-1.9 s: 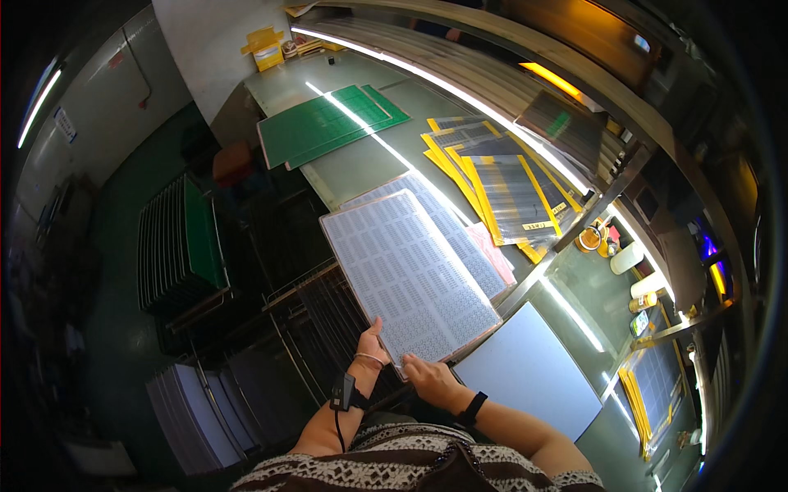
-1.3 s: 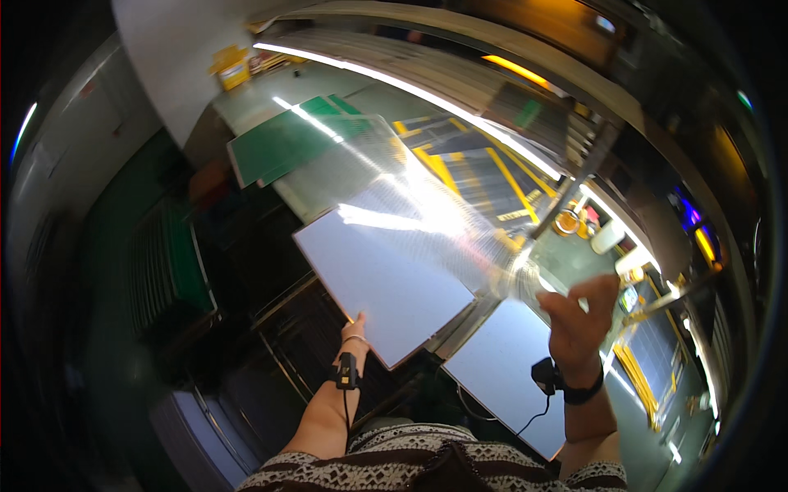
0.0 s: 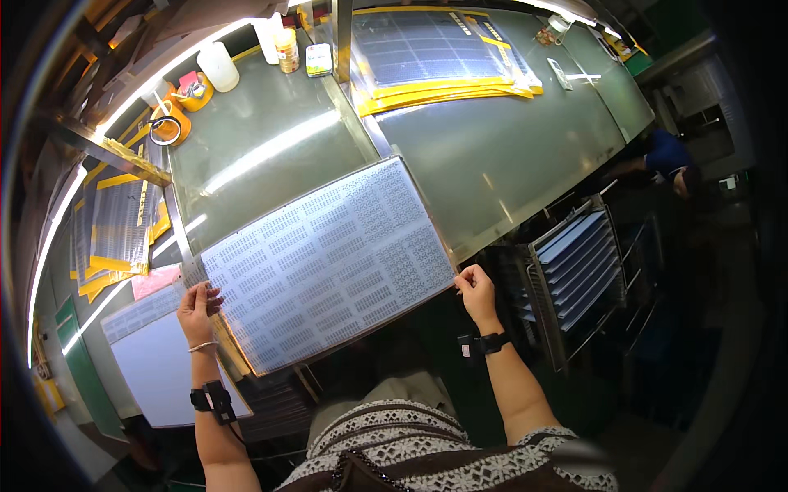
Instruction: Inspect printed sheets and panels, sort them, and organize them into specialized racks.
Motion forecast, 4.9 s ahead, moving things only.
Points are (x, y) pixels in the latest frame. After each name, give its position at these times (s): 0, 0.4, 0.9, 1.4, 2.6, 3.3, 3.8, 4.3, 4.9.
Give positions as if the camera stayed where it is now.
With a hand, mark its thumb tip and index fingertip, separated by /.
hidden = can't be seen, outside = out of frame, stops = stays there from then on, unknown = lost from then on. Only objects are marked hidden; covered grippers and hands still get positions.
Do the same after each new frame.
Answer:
pale blue copper-edged panel: (327, 267) (327, 267) (327, 267) (327, 267) (327, 267) (338, 262) (323, 264) (335, 241) (336, 251)
pale blue copper-edged panel: (166, 373) (166, 373) (166, 373) (166, 373) (166, 373) (166, 373) (166, 373) (181, 354) (123, 374)
left hand: (200, 286)/(207, 283) (205, 278)/(212, 278) (195, 278)/(200, 279) (227, 265)/(214, 262) (235, 267)/(214, 253) (281, 358)/(260, 366) (259, 377)/(273, 375) (221, 397)/(229, 395) (190, 432)/(193, 400)
right hand: (457, 277)/(462, 278) (457, 276)/(464, 277) (458, 274)/(464, 274) (475, 265)/(481, 266) (410, 176)/(408, 150) (433, 313)/(421, 284) (414, 282)/(393, 277) (352, 160)/(349, 148) (161, 389)/(145, 382)

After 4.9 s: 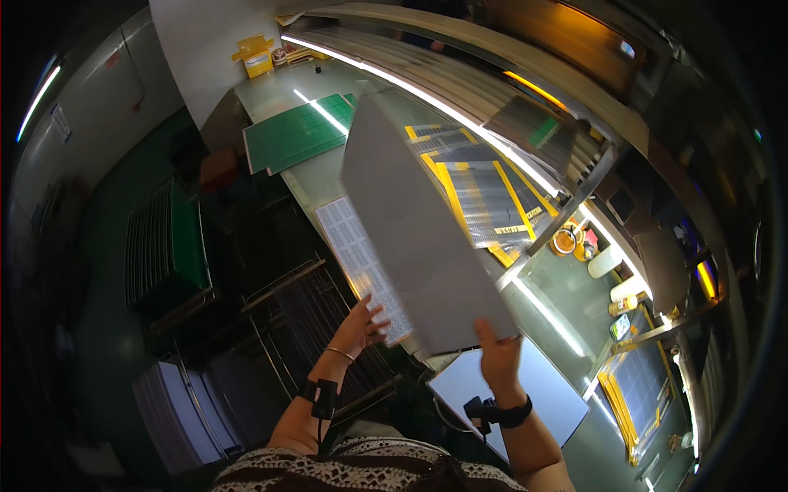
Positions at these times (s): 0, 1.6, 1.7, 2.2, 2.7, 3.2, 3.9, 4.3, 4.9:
pale blue copper-edged panel: (416, 240) (388, 272) stops
clear film with black bar pattern: hidden (454, 342) (450, 353) (506, 393) (519, 398) (518, 399) (507, 398) (511, 399) (517, 405)
left hand: (363, 308)/(376, 302) (350, 296)/(361, 299) (353, 290)/(371, 297) (460, 315)/(459, 318) (491, 322)/(491, 322) (488, 321)/(487, 321) (483, 322)/(497, 307) (490, 325)/(498, 310) (494, 330)/(502, 310)
right hand: (476, 323)/(476, 305) (594, 406)/(605, 395) (588, 414)/(597, 405) (514, 477)/(515, 476) (522, 482)/(521, 487) (520, 483)/(519, 487) (518, 486)/(519, 490) (532, 476)/(546, 470) (573, 429)/(584, 417)

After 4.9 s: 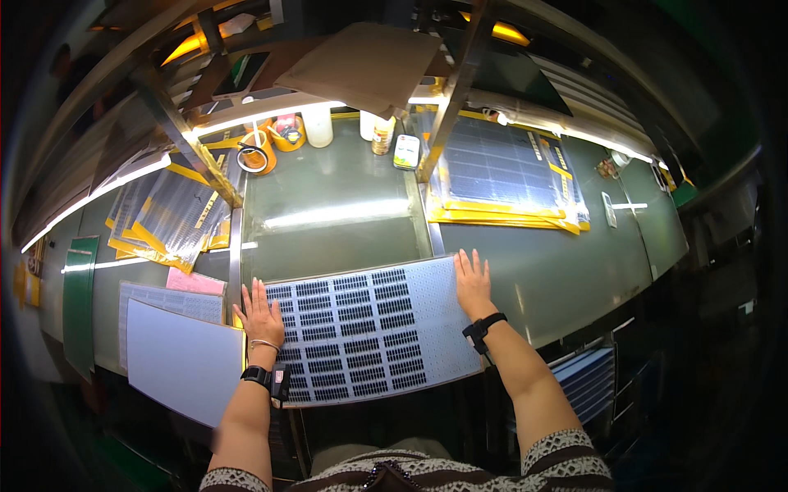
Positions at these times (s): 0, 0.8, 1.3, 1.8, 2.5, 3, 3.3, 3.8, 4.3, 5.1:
pale blue copper-edged panel: (373, 332) (366, 326) (383, 324) (111, 31) hidden hidden hidden hidden hidden hidden
pale blue copper-edged panel: (182, 359) (182, 359) (182, 359) (189, 358) (151, 439) outside (234, 478) (223, 467) (219, 457) (224, 456)
clear film with black bar pattern: (373, 332) (364, 327) (379, 329) (104, 35) hidden hidden hidden hidden hidden hidden
left hand: (275, 303)/(261, 282) (281, 395)/(288, 402) (275, 395)/(286, 401) (158, 413)/(158, 426) outside outside outside (251, 489)/(242, 487) (244, 479)/(235, 477) (254, 476)/outside
right hand: (465, 279)/(462, 259) (486, 357)/(487, 359) (526, 396)/(518, 378) (216, 74)/(210, 72) (228, 287)/(230, 286) (332, 321)/(310, 293) stops

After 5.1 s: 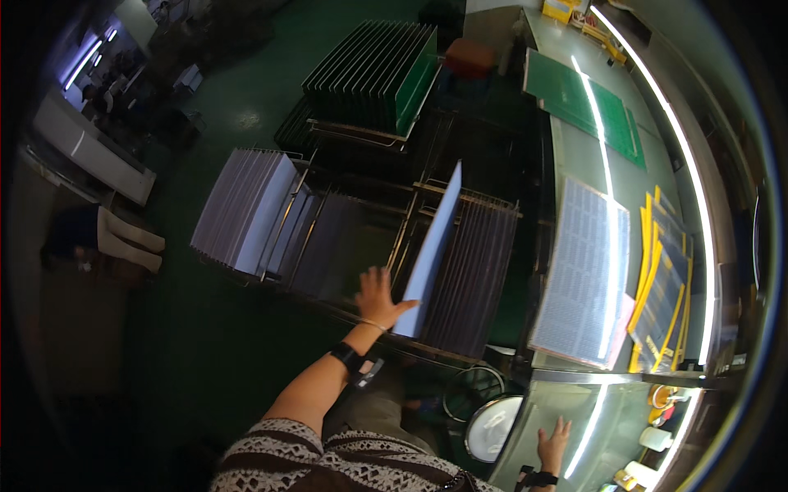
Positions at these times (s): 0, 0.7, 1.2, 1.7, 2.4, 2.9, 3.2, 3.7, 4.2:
pale blue copper-edged panel: hidden (329, 233) (342, 251) (311, 214) (517, 300) (552, 431) (567, 430) (662, 431) (517, 444)
left hand: (416, 303)/(384, 269) (428, 289)/(413, 255) (335, 264)/(330, 265) (281, 238)/(275, 242) (421, 290)/(407, 297) (506, 387)/(500, 394) (518, 379)/(514, 385) (636, 330)/(629, 338) (596, 347)/(604, 331)
right hand: (541, 434)/(562, 417) (499, 407)/(512, 395) (466, 474)/(465, 475) (438, 402)/(441, 400) (509, 431)/(518, 418) outside/(545, 484) outside/(565, 487) outside/(543, 481) (470, 471)/(468, 461)

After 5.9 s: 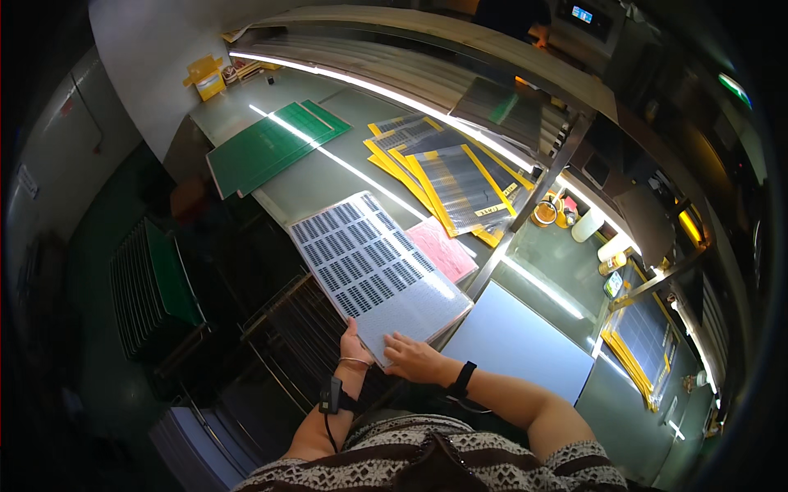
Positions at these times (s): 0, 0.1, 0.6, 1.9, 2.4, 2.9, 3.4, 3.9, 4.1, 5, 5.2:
pale blue copper-edged panel: (376, 274) (378, 276) (375, 274) (357, 253) stops
clear film with black bar pattern: (376, 274) (378, 276) (375, 273) (485, 325) (524, 362) (527, 363) (516, 361) (529, 366) stops
left hand: (350, 317)/(370, 310) (350, 319)/(369, 313) (345, 317)/(366, 310) (394, 277)/(408, 286) (461, 297)/(459, 298) (464, 295)/(465, 293) (471, 292)/(466, 284) (530, 306)/(540, 291) (584, 396)/(592, 391) (588, 474)/(580, 476) (636, 462)/(627, 465)
right hand: (389, 372)/(392, 354) (389, 374)/(392, 357) (386, 366)/(386, 359) (547, 403)/(550, 397) (546, 443)/(545, 445) (546, 441)/(549, 443) (546, 444)/(549, 447) (560, 472)/(565, 475) outside outside outside

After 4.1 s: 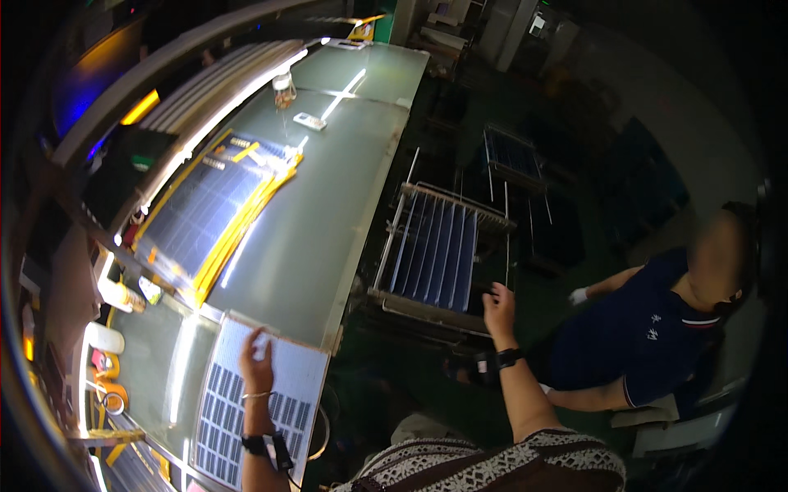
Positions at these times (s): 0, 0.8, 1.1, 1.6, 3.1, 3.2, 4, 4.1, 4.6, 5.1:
clear film with black bar pattern: (259, 406) (259, 406) (259, 406) (259, 406) (259, 406) (259, 406) (261, 413) (262, 413) (256, 418) (247, 427)
metal slotted rack with blue panels: (437, 256) (460, 264) (455, 223) (330, 214) (292, 229) stops
left hand: (271, 345)/(263, 331) (386, 253)/(389, 265) (365, 205)/(370, 217) (235, 218)/(248, 224) outside outside (207, 456)/(203, 467) (208, 450)/(197, 459) (209, 455)/(197, 459) (194, 470)/(197, 472)
right hand: (488, 297)/(496, 287) (514, 312)/(514, 313) (529, 289)/(525, 281) (420, 263)/(416, 253) (380, 328)/(376, 329) (373, 334)/(371, 335) (343, 347)/(351, 352) stops

